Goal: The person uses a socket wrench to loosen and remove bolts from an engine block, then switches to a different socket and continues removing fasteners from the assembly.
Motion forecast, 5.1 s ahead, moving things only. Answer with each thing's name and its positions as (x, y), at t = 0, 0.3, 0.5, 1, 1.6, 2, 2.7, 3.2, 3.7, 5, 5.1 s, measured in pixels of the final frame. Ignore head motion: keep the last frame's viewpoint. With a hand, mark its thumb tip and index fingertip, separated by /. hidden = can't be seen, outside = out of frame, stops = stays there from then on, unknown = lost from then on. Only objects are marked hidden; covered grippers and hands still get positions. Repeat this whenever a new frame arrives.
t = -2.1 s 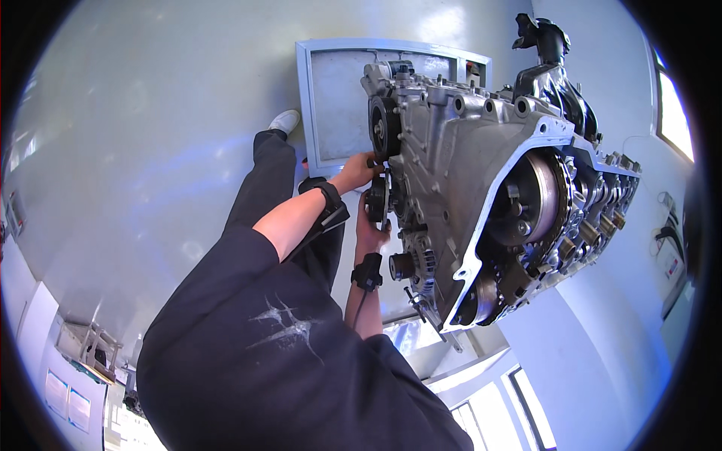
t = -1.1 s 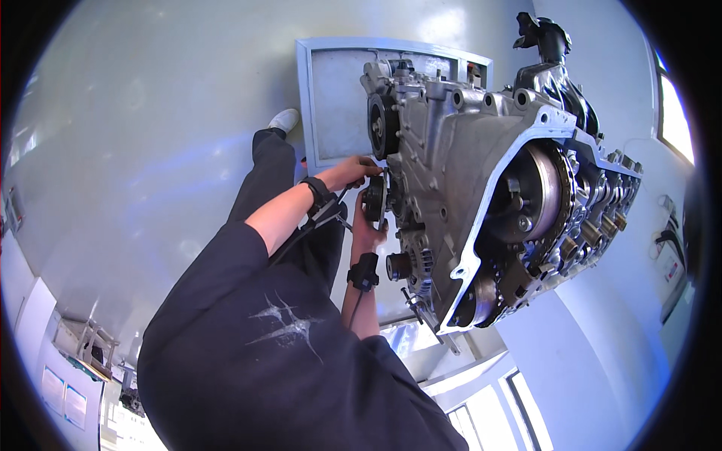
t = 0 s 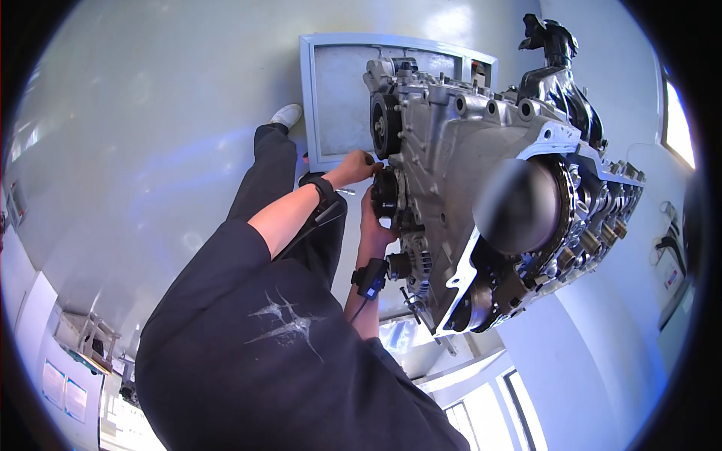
water pump with black pulley: (386, 194) (386, 194) (386, 195) (386, 197) (391, 201) (390, 200) (390, 200) (391, 198) (389, 190) (376, 206) (375, 206)
T-handle socket wrench: (341, 191) (345, 195) (340, 195) (342, 202) (346, 213) (347, 212) (345, 211) (344, 207) (348, 203) (341, 213) (339, 212)
right hand: (405, 216)/(398, 197) (405, 216)/(398, 198) (404, 216)/(399, 198) (402, 221)/(395, 201) (397, 217)/(393, 205) (397, 216)/(391, 202) (397, 214)/(393, 201) (397, 210)/(395, 200) (397, 207)/(389, 191) (361, 200)/(370, 196) (359, 200)/(369, 197)

